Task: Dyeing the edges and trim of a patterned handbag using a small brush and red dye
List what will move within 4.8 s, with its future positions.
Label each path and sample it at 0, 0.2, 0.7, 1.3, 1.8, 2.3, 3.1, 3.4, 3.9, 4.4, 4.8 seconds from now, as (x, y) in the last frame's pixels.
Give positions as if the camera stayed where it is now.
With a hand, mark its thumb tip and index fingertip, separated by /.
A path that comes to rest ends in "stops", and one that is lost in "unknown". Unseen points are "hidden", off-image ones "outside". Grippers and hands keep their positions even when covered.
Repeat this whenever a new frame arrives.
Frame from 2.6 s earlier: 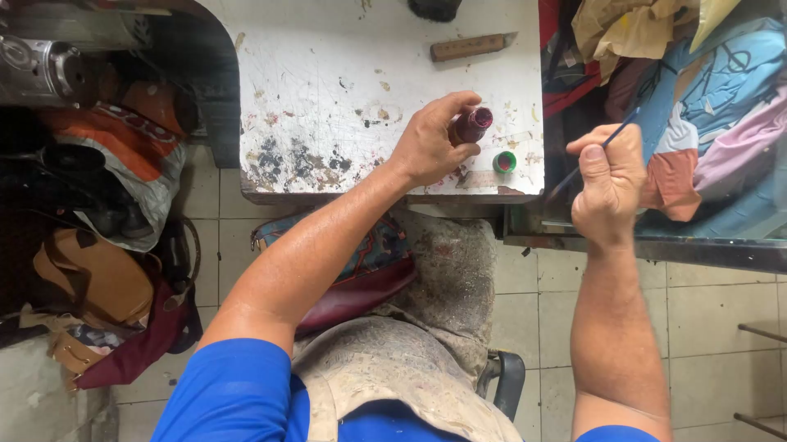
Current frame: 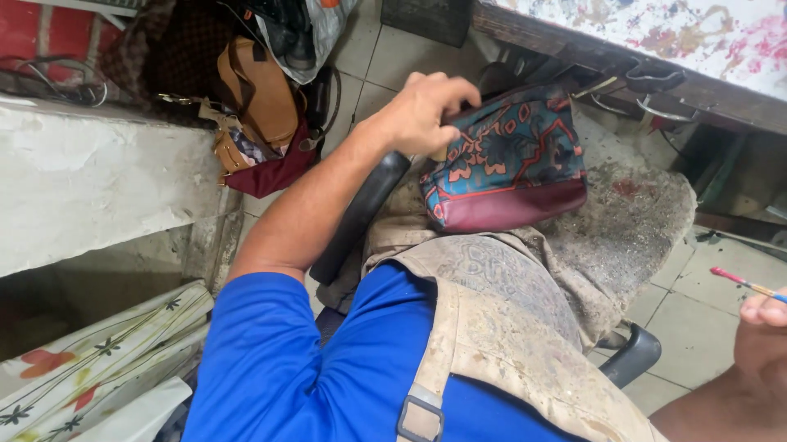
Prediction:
thin blue paintbrush: (756, 289) (740, 305) outside outside outside outside (736, 344) (734, 331) (762, 325) (749, 319) (781, 357)
patterned teal and maroon handbag: (507, 160) (507, 169) (613, 244) (632, 243) (657, 215) (600, 241) (635, 263) (629, 250) (632, 246) (608, 237) (618, 238)
left hand: (454, 131)/(477, 104) (455, 150)/(451, 172) (691, 169)/(684, 161) (636, 268)/(694, 236) (670, 246)/(737, 232) (690, 308)/(710, 300) (698, 309)/(676, 265) (713, 308)/(655, 284) (672, 288)/(707, 276) (670, 286)/(693, 278) (698, 292)/(720, 293)
right hand: outside/(767, 315) (778, 332)/(747, 321) outside (786, 378)/outside outside outside (717, 293)/(750, 323) (715, 277)/(740, 312) (746, 272)/(769, 303) (738, 271)/(761, 293) (723, 304)/(780, 319)

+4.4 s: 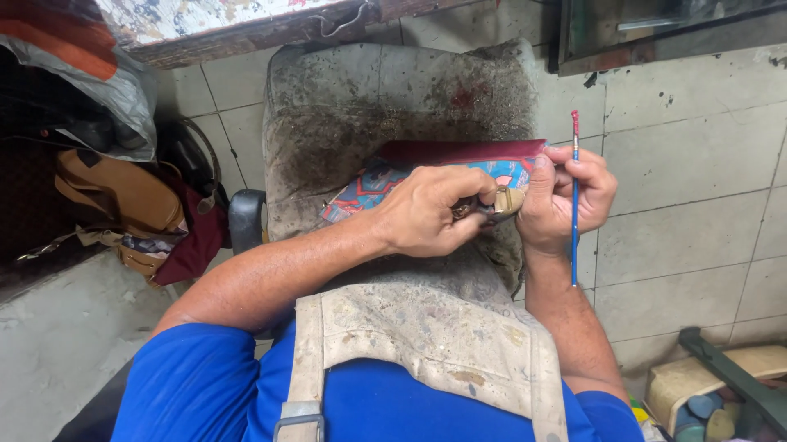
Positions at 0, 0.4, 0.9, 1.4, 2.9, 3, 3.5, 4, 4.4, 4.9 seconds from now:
thin blue paintbrush: (574, 200) (612, 225) (559, 249) (562, 254) (583, 250) (578, 251) (587, 247) (589, 245) (578, 255) (587, 258)
patterned teal and maroon handbag: (430, 187) (444, 179) (437, 165) stops
left hand: (485, 217)/(493, 202) (518, 203)/(532, 196) (500, 226)/(509, 208) (506, 229)/(508, 222) (498, 226)/(505, 218) stops
right hand: (546, 158)/(573, 169) (546, 200)/(598, 186) (518, 224)/(552, 220) (522, 224)/(556, 224) (537, 224)/(539, 233) (534, 225)/(533, 234) (542, 221)/(545, 232) (546, 217)/(548, 226) (538, 230)/(536, 241) (548, 227)/(546, 239)

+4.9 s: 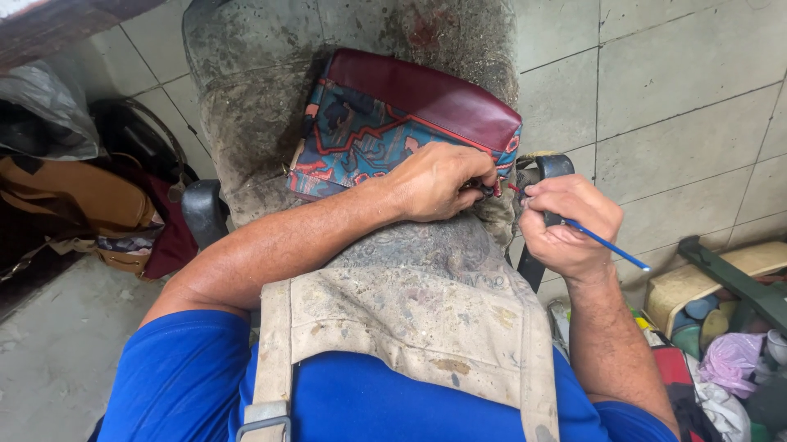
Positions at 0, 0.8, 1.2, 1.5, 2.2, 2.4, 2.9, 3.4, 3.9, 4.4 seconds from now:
thin blue paintbrush: (578, 227) (587, 219) (580, 223) (558, 232) (577, 221) (584, 222) (589, 215) (553, 235) (558, 239) (595, 229)
patterned teal and maroon handbag: (403, 126) (407, 128) (407, 128) (406, 127) (407, 126) (407, 128) (409, 129) (408, 127) (406, 126) (422, 132)
right hand: (532, 193)/(531, 209) (531, 194)/(533, 206) (523, 194)/(524, 206) (511, 194)/(510, 212) (531, 196)/(529, 211) (536, 199)/(531, 210) (538, 188)/(536, 199) (508, 201)/(506, 216) (514, 209)/(512, 226) (536, 202)/(541, 214)

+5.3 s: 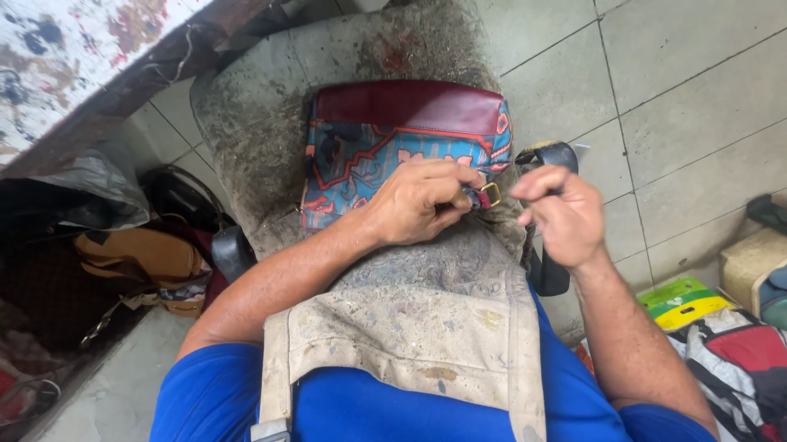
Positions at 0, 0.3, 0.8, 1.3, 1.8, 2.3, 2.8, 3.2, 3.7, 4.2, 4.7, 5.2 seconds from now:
thin blue paintbrush: hidden hidden hidden (560, 259) (498, 269) (497, 269) (505, 270) (507, 284) (505, 280) (490, 265) (487, 260) (483, 269)
patterned teal and maroon handbag: (403, 150) (403, 157) (401, 161) (375, 188) (343, 203) (342, 204) (339, 202) (337, 204) (334, 205) (333, 202) (326, 206) (324, 206)
left hand: (471, 203)/(465, 206) (468, 209)/(462, 214) (462, 213)/(463, 203) (372, 253)/(373, 244) (348, 273)/(354, 266) (351, 271)/(356, 267) (351, 269)/(358, 261) (350, 272)/(359, 260) (348, 272)/(357, 262) (355, 270)/(365, 258) stops
right hand: (535, 202)/(533, 203) (510, 224)/(510, 238) (509, 249)/(510, 246) (521, 270)/(494, 258) (425, 265)/(437, 275) (421, 261)/(434, 272) (423, 266)/(432, 278) (425, 272)/(432, 290) (421, 272)/(431, 288) (408, 259)/(423, 267) (404, 247)/(420, 257) (400, 269)/(416, 282)

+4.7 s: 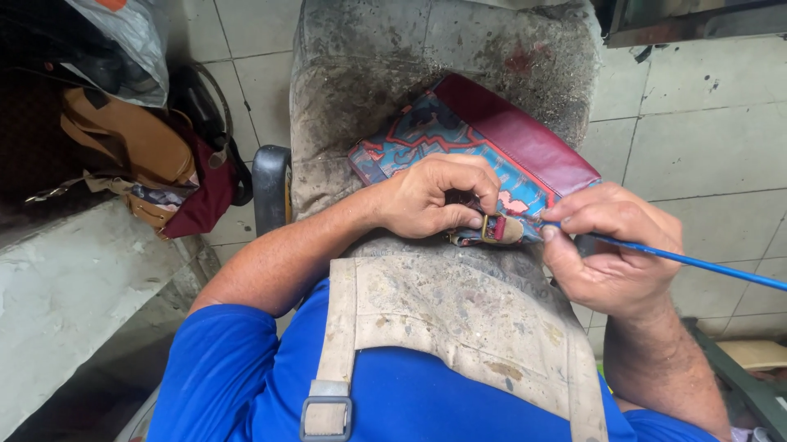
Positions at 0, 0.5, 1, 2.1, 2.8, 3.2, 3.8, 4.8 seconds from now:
thin blue paintbrush: (652, 252) (645, 258) (676, 241) (577, 266) (575, 271) (570, 274) outside hidden
patterned teal and maroon handbag: (482, 152) (483, 151) (489, 158) (452, 229) (457, 223) (456, 223) (480, 239) (452, 208)
left hand: (486, 220)/(488, 215) (487, 218)/(490, 211) (476, 206)/(481, 194) (412, 203)/(423, 184) (412, 205)/(424, 188) (413, 207)/(425, 189) (412, 201)/(417, 182) (369, 189)/(369, 160)
right hand: (550, 217)/(569, 230) (539, 236)/(553, 253) (585, 221)/(600, 232) (471, 239)/(483, 246) (467, 241)/(479, 251) (464, 261)/(474, 259) outside/(765, 110) unknown

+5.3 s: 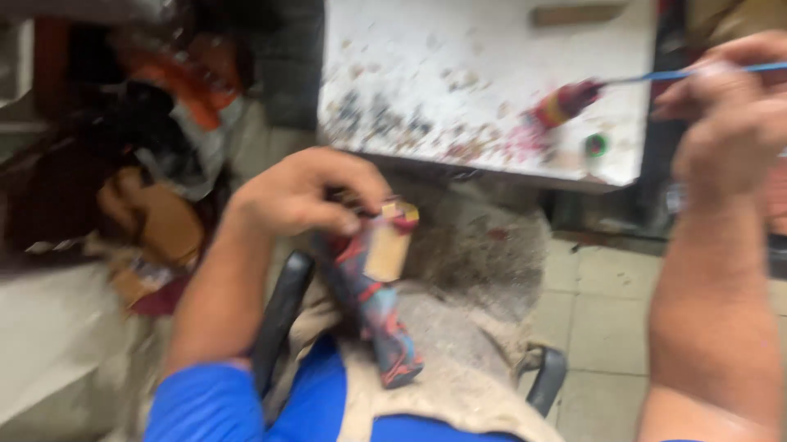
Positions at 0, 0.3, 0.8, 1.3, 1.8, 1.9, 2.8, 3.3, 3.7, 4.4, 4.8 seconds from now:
thin blue paintbrush: (689, 74) (660, 150) (599, 309) (600, 318) (604, 315) (600, 310) (601, 326) (600, 323) (597, 310) (591, 323) (582, 339)
patterned teal and maroon handbag: (369, 289) (394, 286) stops
left hand: (360, 228)/(381, 209) (428, 241)/(446, 221) (450, 257)/(476, 244) (448, 263)/(477, 254) (448, 266)/(475, 259) (449, 269)/(479, 260) (449, 272)/(477, 261) stops

